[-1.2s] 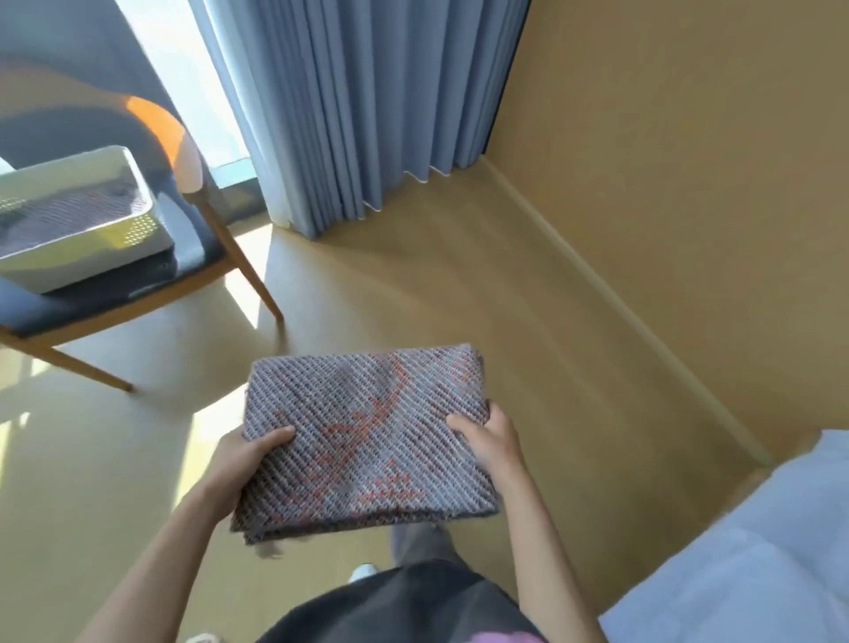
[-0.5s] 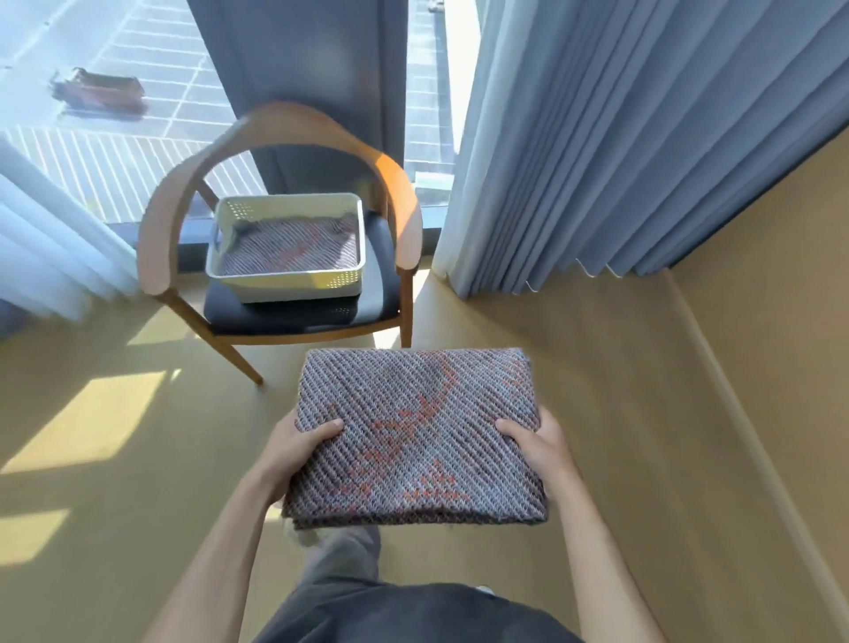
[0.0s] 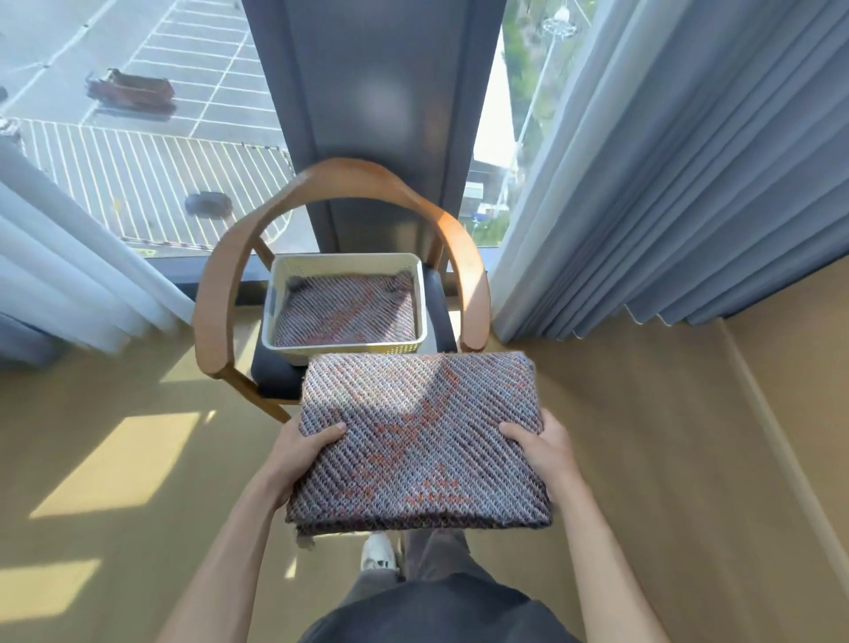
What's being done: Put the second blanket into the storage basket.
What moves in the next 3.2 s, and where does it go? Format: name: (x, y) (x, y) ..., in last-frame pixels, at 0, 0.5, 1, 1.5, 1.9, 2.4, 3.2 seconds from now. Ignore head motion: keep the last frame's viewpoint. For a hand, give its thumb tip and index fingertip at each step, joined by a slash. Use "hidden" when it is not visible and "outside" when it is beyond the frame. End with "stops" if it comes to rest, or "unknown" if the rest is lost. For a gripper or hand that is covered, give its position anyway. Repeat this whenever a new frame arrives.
folded gray and orange knitted blanket: (421, 439) (387, 333) (366, 229) (350, 261) (341, 289) (347, 312) (342, 293)
left hand: (348, 427)/(337, 414) (325, 327)/(313, 326) (311, 222)/(304, 220) (303, 259)/(296, 258) (289, 291)/(275, 288) (321, 311)/(310, 300) (316, 294)/(304, 276)
right hand: (499, 427)/(510, 410) (450, 316)/(460, 307) (419, 221)/(432, 217) (393, 259)/(404, 250) (388, 286)/(404, 280) (378, 307)/(393, 291) (373, 288)/(388, 275)

